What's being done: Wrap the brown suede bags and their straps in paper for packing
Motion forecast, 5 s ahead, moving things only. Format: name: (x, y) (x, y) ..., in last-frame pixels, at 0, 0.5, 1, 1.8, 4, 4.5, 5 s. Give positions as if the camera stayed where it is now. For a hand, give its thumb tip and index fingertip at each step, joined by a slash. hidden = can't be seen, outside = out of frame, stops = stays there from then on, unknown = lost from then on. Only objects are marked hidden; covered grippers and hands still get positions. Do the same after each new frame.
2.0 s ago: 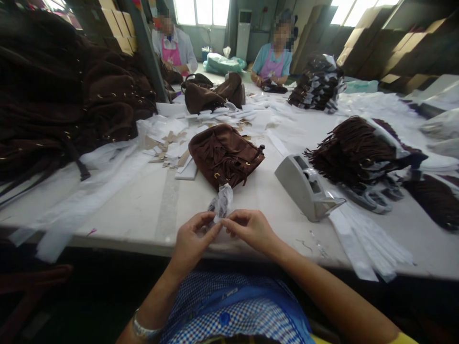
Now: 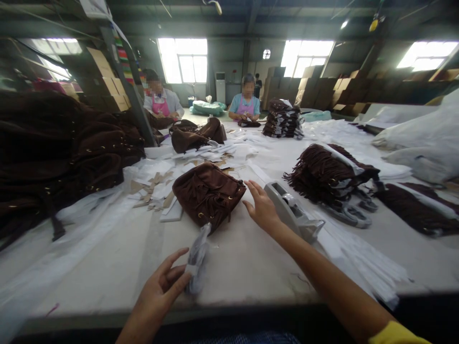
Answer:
brown fringed suede bag: (209, 195) (219, 194) (208, 192) stops
coiled paper-wrapped strap: (196, 260) (166, 210) (146, 207) stops
brown strap with metal ring: hidden hidden (246, 200) (226, 264) hidden hidden (219, 247)
white paper sleeve: hidden hidden hidden hidden (372, 246) (379, 244) (231, 180)
left hand: (190, 269)/(187, 250) (165, 213)/(163, 201) (222, 229)/(216, 210) (229, 261)/(231, 249) (364, 235)/(369, 240) (378, 234)/(379, 234) (237, 189)/(228, 184)
right hand: (245, 200)/(244, 183) (230, 203)/(231, 180) (241, 217)/(233, 213) (208, 233)/(201, 222) unknown

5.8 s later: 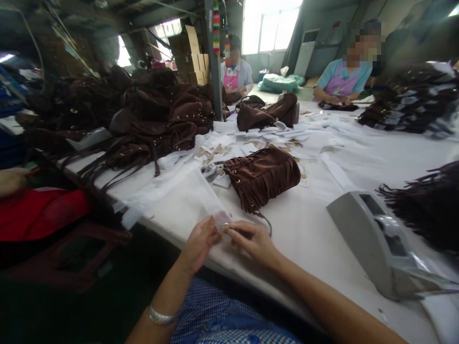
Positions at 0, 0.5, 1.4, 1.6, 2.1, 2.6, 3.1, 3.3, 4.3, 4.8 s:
brown strap with metal ring: (245, 232) (244, 229) (243, 231) (244, 230) (247, 228) (247, 229) (245, 233) (245, 233) (229, 220) (225, 221)
white paper sleeve: (211, 203) (213, 213) (210, 210) (213, 213) (212, 211) (216, 214) (218, 217) (218, 219) (212, 213) (215, 217)
left hand: (215, 213)/(226, 213) (226, 222)/(226, 217) (220, 217)/(217, 215) (229, 223)/(228, 218) (216, 216)/(216, 219) (220, 218)/(221, 219) (226, 220)/(228, 218) (230, 223)/(232, 221) (223, 220)/(222, 218) (236, 226)/(239, 222)
right hand: (230, 233)/(224, 229) (234, 229)/(228, 224) (232, 231)/(226, 228) (233, 231)/(228, 227) (236, 226)/(232, 222) (236, 227)/(232, 225) (234, 230)/(230, 228) (234, 230)/(231, 229) (239, 231)/(235, 211) (238, 231)/(233, 213)

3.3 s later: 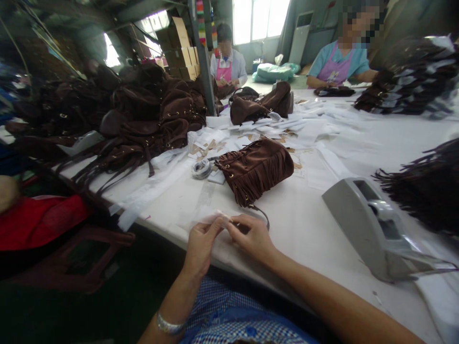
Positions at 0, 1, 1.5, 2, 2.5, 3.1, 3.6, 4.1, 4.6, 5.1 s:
brown strap with metal ring: (239, 227) (222, 215) (219, 217) (220, 213) (221, 226) (221, 222) (227, 221) (206, 228) (206, 230) (199, 235)
white paper sleeve: (212, 215) (205, 210) (208, 214) (211, 210) (218, 226) (217, 223) (225, 222) (206, 228) (206, 230) (199, 235)
left hand: (223, 219)/(226, 217) (216, 216)/(216, 214) (228, 221)/(233, 217) (226, 216)/(232, 217) (220, 233)/(225, 220) (236, 223)/(236, 218) (237, 225)/(236, 205) (184, 240)/(185, 229) (175, 244)/(175, 231) (170, 246)/(171, 234)
right hand: (228, 225)/(225, 224) (233, 226)/(228, 206) (232, 226)/(226, 208) (236, 220)/(227, 204) (232, 230)/(226, 229) (240, 216)/(232, 207) (243, 217)/(238, 214) (243, 214)/(237, 209) (243, 214)/(237, 209) (232, 220)/(227, 209)

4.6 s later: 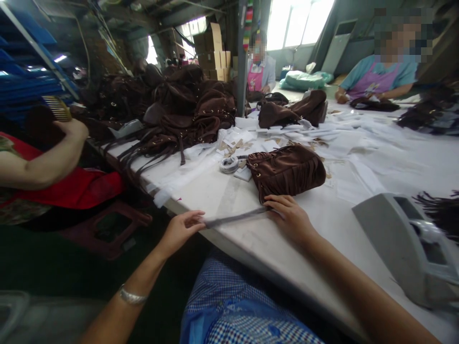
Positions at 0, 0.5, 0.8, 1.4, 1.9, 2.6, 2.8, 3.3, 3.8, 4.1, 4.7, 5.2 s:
brown strap with metal ring: (233, 219) (228, 221) (220, 224) (226, 228) (236, 218) (245, 223) (245, 222) (243, 221) (245, 217) (243, 212) stops
white paper sleeve: (233, 219) (228, 221) (220, 224) (226, 228) (236, 218) (245, 223) (245, 222) (243, 221) (245, 217) (243, 212) stops
left hand: (205, 225)/(204, 214) (202, 226)/(200, 216) (201, 221)/(201, 213) (214, 222)/(209, 220) (235, 218)/(233, 209) (244, 221)/(248, 216) (247, 220)/(248, 212) (244, 226)/(246, 208) (244, 223)/(239, 203) (242, 217)/(231, 200) (226, 207)/(231, 203) (236, 214)/(236, 205)
right hand: (270, 210)/(264, 205) (261, 213)/(257, 202) (237, 228)/(232, 222) (239, 233)/(240, 235) (242, 236)/(238, 232) (254, 225)/(251, 218) (255, 223)/(251, 218) (260, 221)/(252, 215) (261, 216)/(254, 214) (258, 216)/(254, 213) (258, 217)/(253, 215) (260, 218)/(253, 216)

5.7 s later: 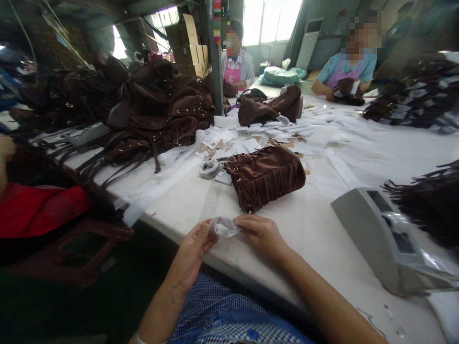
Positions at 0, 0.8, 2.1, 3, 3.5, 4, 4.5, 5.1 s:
brown strap with metal ring: (224, 227) (238, 236) (244, 266) (259, 270) (267, 239) (261, 216) (264, 216) (277, 204)
white paper sleeve: (224, 227) (238, 236) (244, 266) (259, 270) (267, 239) (261, 216) (264, 216) (277, 204)
left hand: (208, 224)/(214, 221) (234, 259)/(234, 250) (237, 249)/(234, 240) (263, 251)/(262, 252) (263, 241)/(263, 224) (262, 218)/(257, 214) (264, 220)/(262, 225) (267, 214)/(270, 205)
right hand: (242, 229)/(232, 225) (239, 255)/(237, 250) (250, 280)/(248, 272) (267, 279)/(261, 259) (267, 253)/(267, 226) (270, 228)/(267, 212) (273, 229)/(266, 215) (277, 214)/(279, 192)

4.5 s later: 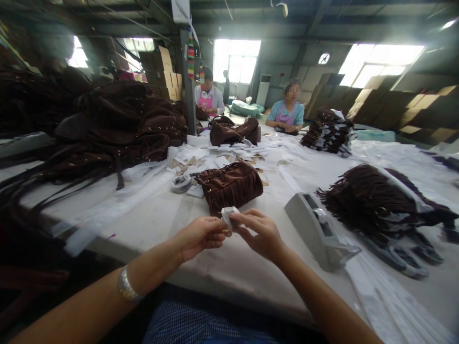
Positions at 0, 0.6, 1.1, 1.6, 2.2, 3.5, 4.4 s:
brown strap with metal ring: (230, 218) (240, 207) (240, 208) (236, 207) (229, 205) (232, 204) (239, 206)
white paper sleeve: (230, 218) (240, 207) (240, 208) (236, 207) (229, 205) (232, 204) (239, 206)
left hand: (231, 222)/(230, 227) (233, 216)/(235, 209) (234, 213)/(236, 209) (234, 211)/(237, 209) (230, 209)/(231, 205) (230, 218)/(227, 206) (232, 217)/(236, 208)
right hand: (238, 228)/(231, 215) (241, 216)/(243, 198) (242, 213)/(243, 199) (239, 212)/(242, 199) (231, 212)/(236, 195) (234, 206)/(232, 201) (243, 208)/(242, 199)

